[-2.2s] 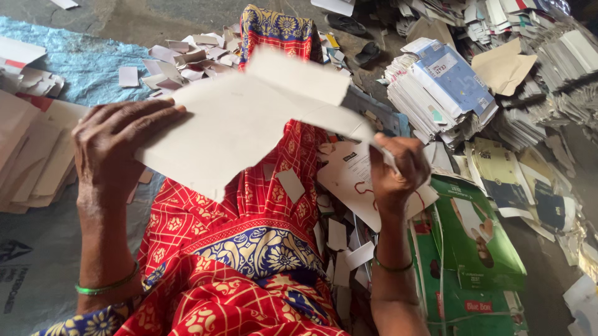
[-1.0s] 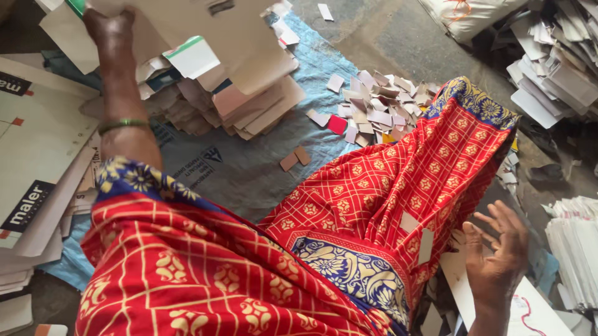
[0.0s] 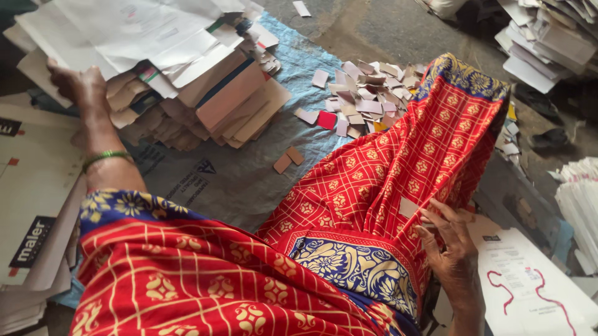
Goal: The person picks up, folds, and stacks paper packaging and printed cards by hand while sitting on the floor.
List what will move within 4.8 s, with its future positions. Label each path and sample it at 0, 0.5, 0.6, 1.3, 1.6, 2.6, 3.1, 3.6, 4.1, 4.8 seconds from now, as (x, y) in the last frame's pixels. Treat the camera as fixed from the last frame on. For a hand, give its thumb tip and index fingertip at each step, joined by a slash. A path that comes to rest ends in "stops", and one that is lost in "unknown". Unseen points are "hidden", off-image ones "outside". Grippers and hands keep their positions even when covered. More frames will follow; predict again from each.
white Blue Bon carton: (523, 285) (523, 285) (523, 285) (523, 285) (523, 285) (523, 285) (551, 263) (588, 257) outside (513, 209)
red string: (533, 287) (533, 287) (533, 287) (533, 287) (533, 287) (574, 280) (569, 273) (595, 264) (588, 229) (561, 228)
left hand: (90, 63)/(38, 41) (272, 109)/(255, 85) (304, 117)/(288, 93) (215, 83)/(194, 57) (319, 141)/(325, 137) (363, 190)/(370, 185) (415, 256)/(435, 250) (409, 243)/(427, 240) (426, 231)/(432, 213) (426, 216)/(421, 217)
right hand: (419, 230)/(425, 210) (467, 239)/(475, 224) (479, 247)/(488, 233) (481, 257)/(489, 246) (479, 279)/(484, 278) (553, 274)/(550, 276) (470, 304)/(496, 272) (529, 298)/(532, 282) outside (475, 253)/(479, 237)

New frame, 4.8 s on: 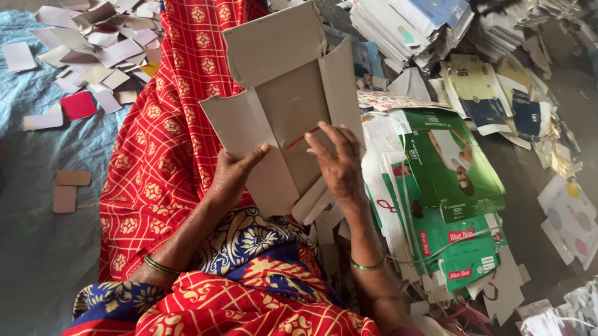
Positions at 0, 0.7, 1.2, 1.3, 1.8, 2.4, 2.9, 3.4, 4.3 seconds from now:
white Blue Bon carton: (290, 117) (291, 121) (303, 125) (293, 115) (215, 82) (314, 142) (304, 160) (316, 163) (308, 168)
red string: (299, 140) (301, 150) (304, 167) (322, 175) (255, 129) (253, 122) (252, 116) (262, 134) hidden
left hand: (263, 147)/(266, 147) (270, 153)/(269, 146) (262, 144)/(261, 140) (255, 139)/(255, 136) (199, 114)/(198, 110) (232, 119)/(232, 104) (251, 176)/(277, 168) (236, 154)/(266, 136) (272, 167)/(276, 157)
right hand: (321, 148)/(313, 136) (312, 156)/(306, 147) (320, 178)/(322, 175) (346, 185)/(348, 181) (491, 178)/(472, 180) (367, 149)/(404, 121) (370, 147)/(372, 130) (367, 161)/(387, 138) (330, 158)/(335, 135)

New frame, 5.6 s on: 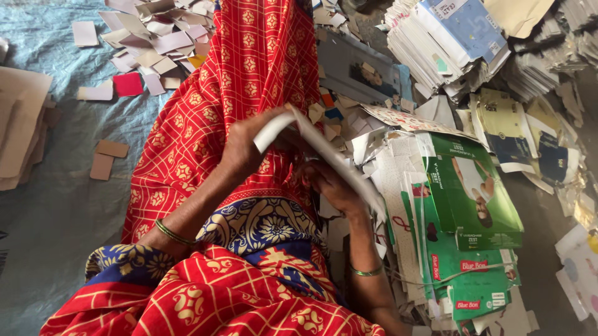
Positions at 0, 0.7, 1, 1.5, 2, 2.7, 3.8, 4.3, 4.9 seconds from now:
white Blue Bon carton: (322, 149) (268, 77) (262, 62) (240, 47) (297, 95) (291, 129) (308, 115) (323, 113) (346, 107)
red string: hidden (303, 140) (292, 136) (342, 205) (342, 205) hidden hidden hidden hidden
left hand: (278, 134)/(286, 114) (235, 88)/(237, 105) (215, 77)/(218, 92) (195, 72)/(194, 77) (230, 81)/(224, 70) (233, 101)/(243, 104) (259, 147)/(257, 102) (277, 175)/(279, 122) (282, 174)/(281, 134)
right hand: (308, 173)/(300, 175) (338, 178)/(328, 186) (340, 187)/(330, 191) (360, 173)/(370, 146) (356, 138)/(360, 132) (342, 146)/(339, 121) (370, 144)/(368, 134) (382, 144)/(382, 134) (398, 145)/(403, 129)

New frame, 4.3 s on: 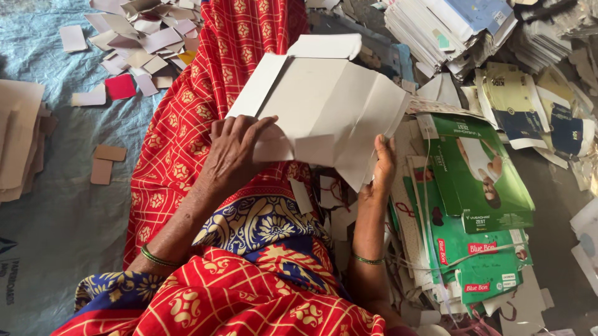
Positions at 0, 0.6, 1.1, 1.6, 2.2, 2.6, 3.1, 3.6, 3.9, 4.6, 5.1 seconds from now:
white Blue Bon carton: (318, 107) (339, 100) (355, 91) (369, 94) (402, 94) (384, 93) (358, 117) (451, 102) (416, 105) (362, 97) (366, 138)
left hand: (274, 173)/(272, 119) (279, 172)/(276, 132) (272, 162)/(285, 153) (269, 187)/(283, 160) (262, 135)/(275, 137) (275, 147)/(272, 138) (233, 118)/(246, 113) (187, 109)/(191, 100) (309, 160)/(310, 112) (308, 98)/(302, 86) (330, 129)/(338, 112)
right hand: (380, 136)/(380, 125) (396, 136)/(401, 119) (415, 134)/(421, 118) (430, 133)/(434, 119) (450, 148)/(470, 133) (431, 151)/(452, 132) (426, 151)/(443, 135) (459, 150)/(486, 144) (430, 133)/(456, 122) (402, 133)/(462, 95) (345, 141)/(366, 88)

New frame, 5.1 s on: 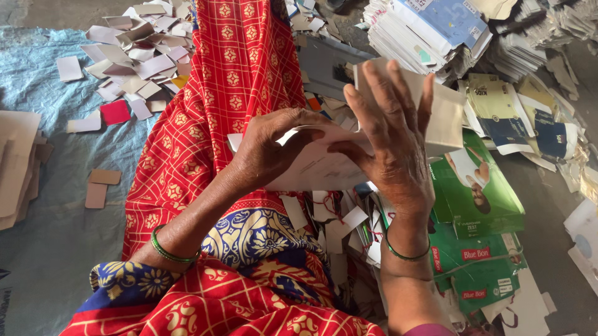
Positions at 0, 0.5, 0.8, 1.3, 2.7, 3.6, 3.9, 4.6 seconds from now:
white Blue Bon carton: (350, 145) (338, 158) (342, 129) (374, 78) (303, 88) (266, 97) (268, 85) (264, 117)
left hand: (315, 138)/(322, 121) (334, 141)/(329, 129) (327, 120)/(319, 115) (248, 103)/(262, 101) (222, 124)/(228, 93) (187, 117)/(182, 94) (188, 116)/(172, 88) (292, 120)/(285, 131)
right hand: (331, 149)/(345, 97) (339, 134)/(336, 122) (337, 132)/(333, 121) (475, 89)/(488, 86) (363, 125)/(380, 105) (363, 143)/(351, 147) (340, 145)/(340, 140) (319, 149)/(320, 146)

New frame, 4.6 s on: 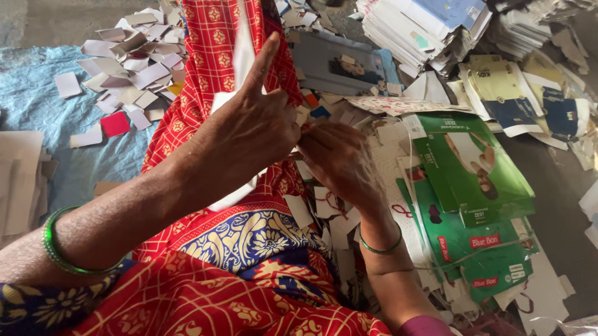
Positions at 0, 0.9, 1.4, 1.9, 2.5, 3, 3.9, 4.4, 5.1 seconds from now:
white Blue Bon carton: (245, 121) (169, 108) (197, 104) (248, 60) (273, 85) (276, 106) (262, 109) (255, 96) (252, 112)
left hand: (273, 122)/(266, 134) (185, 63)/(184, 50) (245, 40)/(246, 20) unknown
right hand: (303, 148)/(303, 145) (355, 132)/(357, 121) (263, 158)/(278, 97) (316, 116)/(324, 89) (338, 138)/(346, 113) (360, 134)/(362, 113) (281, 117)/(323, 39) (353, 78)/(349, 59) (342, 78)/(349, 58)

